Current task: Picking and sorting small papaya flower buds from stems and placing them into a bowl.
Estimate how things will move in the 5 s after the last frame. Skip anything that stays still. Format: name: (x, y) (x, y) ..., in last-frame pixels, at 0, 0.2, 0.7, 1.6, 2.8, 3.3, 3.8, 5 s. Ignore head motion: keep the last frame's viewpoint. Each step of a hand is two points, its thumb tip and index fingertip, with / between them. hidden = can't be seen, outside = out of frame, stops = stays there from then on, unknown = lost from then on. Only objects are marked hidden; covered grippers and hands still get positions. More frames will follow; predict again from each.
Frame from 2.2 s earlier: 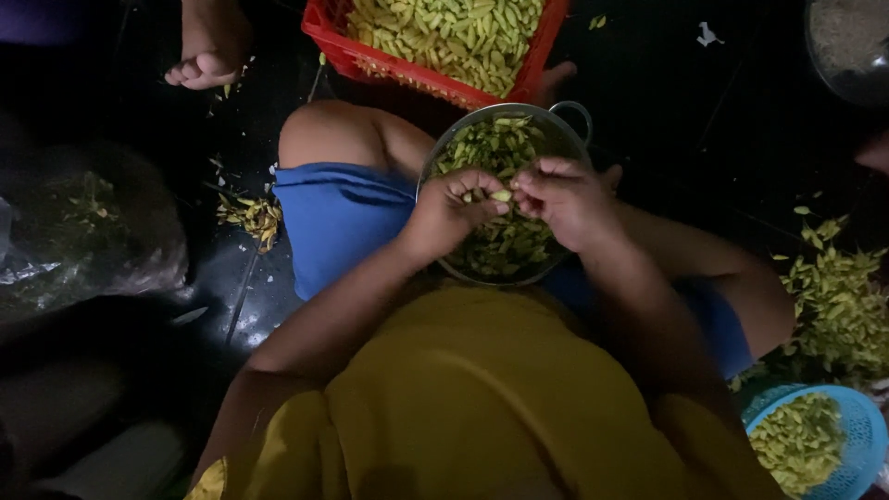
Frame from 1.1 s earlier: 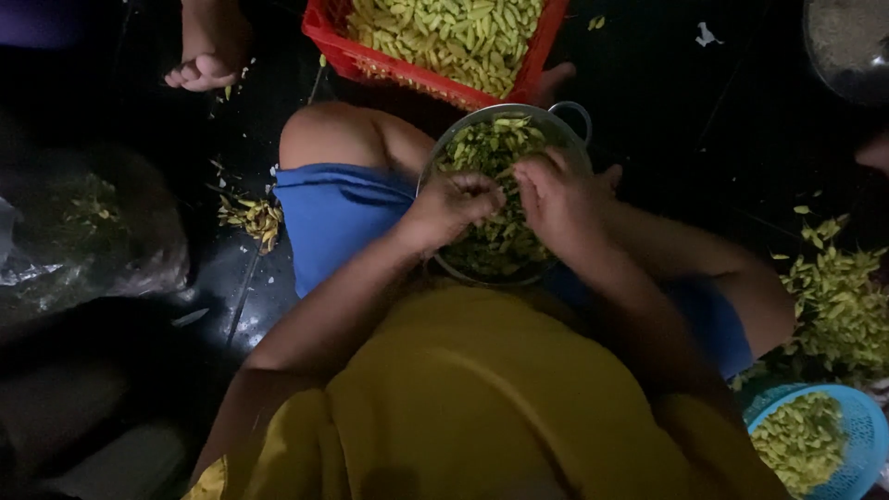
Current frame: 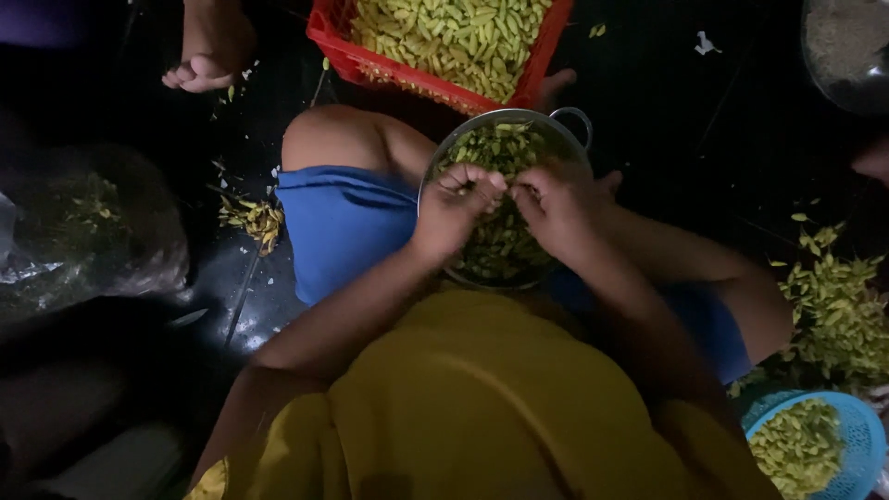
small green flower bud: hidden hidden hidden hidden (508, 179) (510, 201) (496, 164) hidden
left hand: (495, 176)/(491, 182) (456, 159)/(460, 159) (460, 161)/(466, 163) (447, 7)/outside (506, 174)/(500, 172) (508, 197)/(509, 195) (494, 161)/(503, 142) (471, 159)/(469, 149)
right hand: (516, 190)/(520, 181) (490, 240)/(494, 232) (494, 235)/(489, 231) (521, 202)/(522, 191) (524, 174)/(532, 177) (524, 196)/(522, 205) (531, 178)/(533, 170) (500, 185)/(500, 180)

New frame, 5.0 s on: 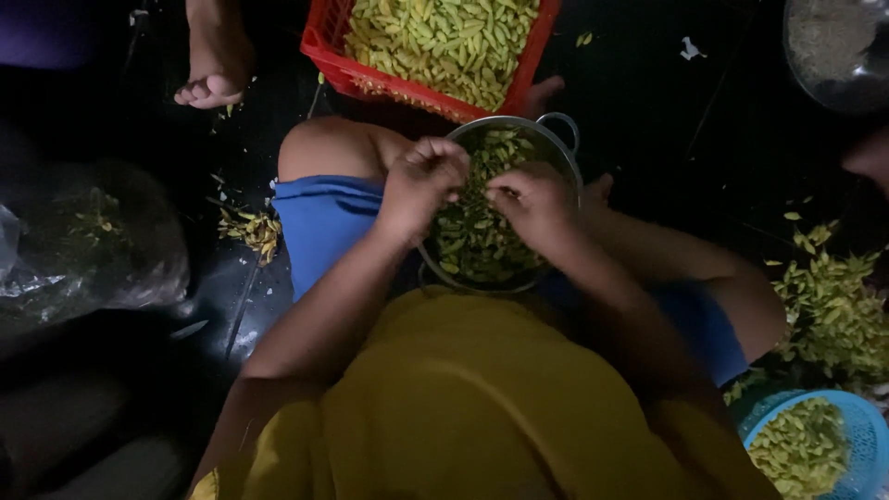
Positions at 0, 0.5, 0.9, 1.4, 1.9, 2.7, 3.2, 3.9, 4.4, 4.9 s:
small green flower bud: hidden (496, 190) (495, 183) (482, 158) hidden hidden hidden hidden hidden hidden
left hand: (461, 166)/(459, 156) (498, 201)/(495, 191) (497, 200)/(492, 190) (489, 177)/(490, 170) (504, 146)/(492, 100) (504, 171)/(499, 168) (510, 204)/(501, 181) (473, 174)/(481, 171) (503, 199)/(497, 189) (467, 169)/(474, 168)
right hand: (491, 190)/(490, 186) (510, 178)/(504, 181) (512, 172)/(512, 165) (521, 171)/(516, 156) (526, 185)/(526, 169) (524, 184)/(530, 176) (523, 190)/(523, 190) (511, 183)/(517, 170) (508, 187)/(508, 182) (511, 198)/(514, 191)

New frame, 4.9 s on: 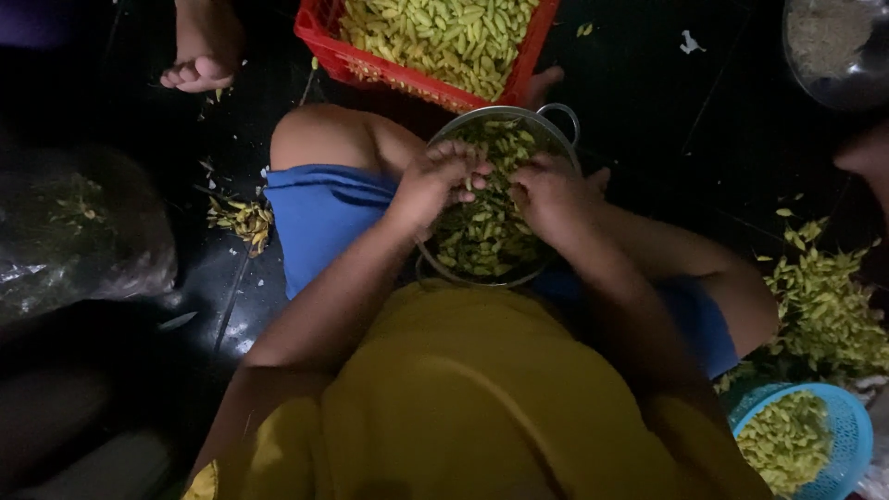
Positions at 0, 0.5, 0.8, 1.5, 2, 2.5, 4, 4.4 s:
left hand: (468, 162)/(476, 161) (499, 201)/(493, 189) (481, 181)/(480, 174) (505, 200)/(497, 188) (494, 190)/(491, 175) (498, 193)/(493, 184) (458, 41)/(454, 28) (506, 148)/(500, 118)
right hand: (513, 192)/(515, 185) (508, 186)/(509, 187) (530, 175)/(522, 158) (521, 185)/(514, 186) (521, 192)/(520, 180) (502, 196)/(507, 184) (512, 226)/(510, 217) (523, 183)/(523, 182)

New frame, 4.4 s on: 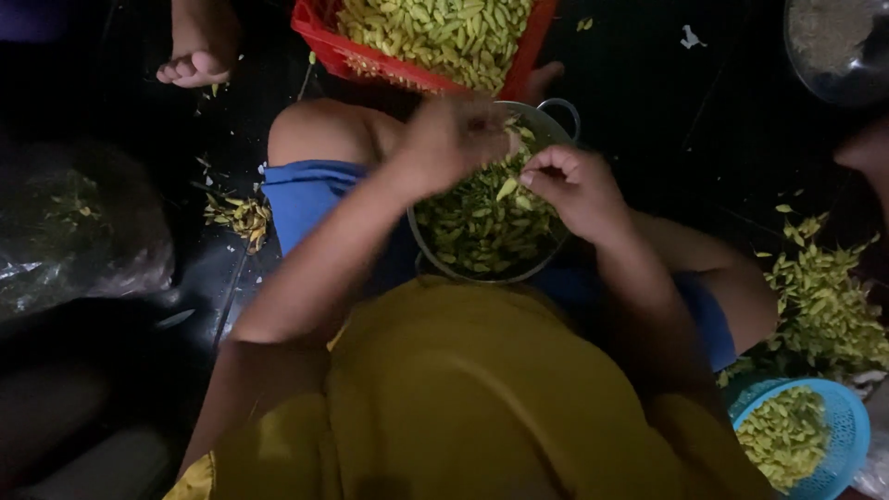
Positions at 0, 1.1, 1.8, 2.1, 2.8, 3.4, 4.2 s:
small green flower bud: (508, 186) (515, 174) (520, 176) (519, 151) (511, 167) hidden hidden
left hand: (509, 145)/(503, 114) (502, 165)/(496, 163) (514, 173)/(508, 164) (501, 164)/(501, 157) (515, 167)/(512, 162) (467, 147)/(469, 143) (496, 179)/(490, 167)
right hand: (525, 180)/(525, 179) (542, 158)/(542, 159) (535, 160)/(551, 149) (541, 161)/(545, 153) (540, 167)/(536, 170) (512, 162)/(515, 153) (520, 175)/(527, 157)

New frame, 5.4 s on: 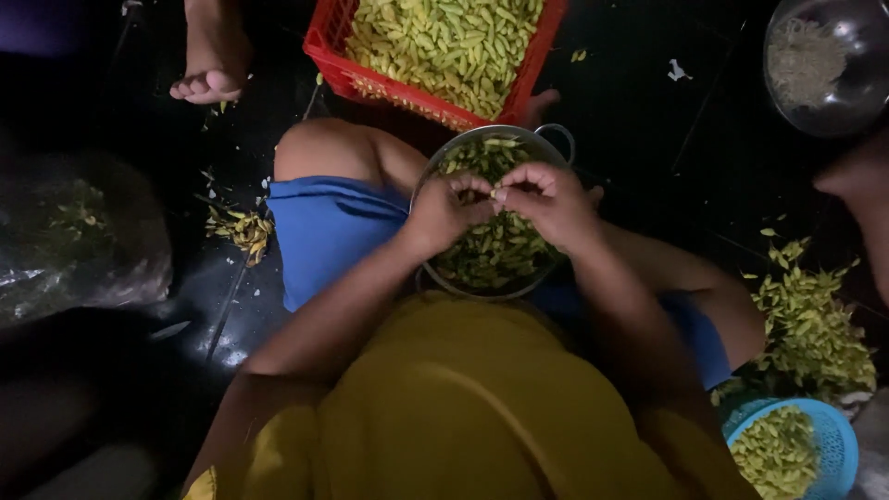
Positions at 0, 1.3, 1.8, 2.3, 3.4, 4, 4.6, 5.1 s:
left hand: (496, 209)/(489, 193) (486, 145)/(489, 112) (482, 205)/(484, 200) (484, 193)/(484, 191) (495, 235)/(490, 225) (477, 232)/(486, 209) (491, 216)/(486, 214) (478, 214)/(485, 214)
right hand: (496, 194)/(499, 185) (523, 160)/(522, 155) (520, 180)/(527, 171) (507, 187)/(506, 193) (498, 221)/(501, 222) (493, 171)/(489, 160) (498, 226)/(500, 221) (533, 152)/(528, 143)

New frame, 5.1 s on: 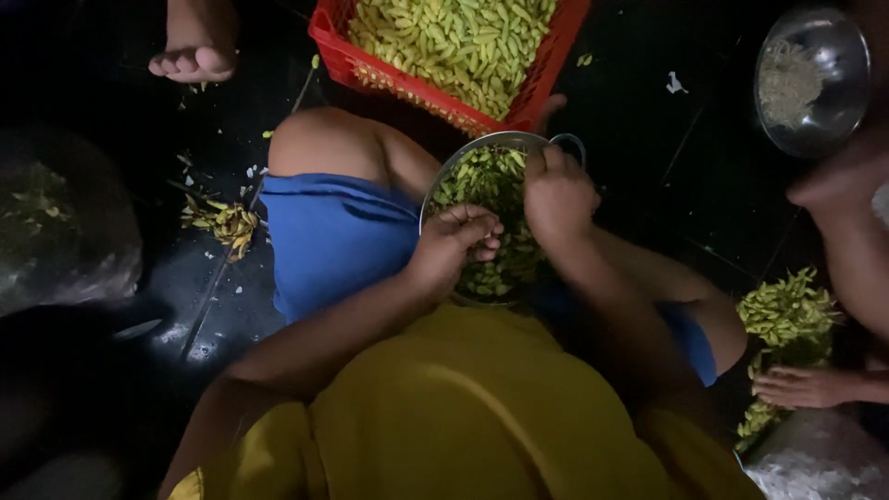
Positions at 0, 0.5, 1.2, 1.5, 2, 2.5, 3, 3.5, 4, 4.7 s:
left hand: (490, 222)/(496, 223) (508, 242)/(504, 230) (526, 41)/outside (526, 194)/(532, 178) (519, 192)/(510, 182) (494, 199)/(489, 192) (508, 220)/(506, 211) (510, 235)/(510, 231) (497, 210)/(498, 205) (515, 229)/(506, 213)
right hand: (543, 161)/(538, 152) (517, 225)/(522, 222) (511, 198)/(503, 192) (537, 183)/(533, 177) (534, 183)/(526, 185) (515, 201)/(520, 187) (522, 212)/(517, 211) (539, 186)/(531, 169) (521, 199)/(527, 184) (520, 215)/(519, 210)

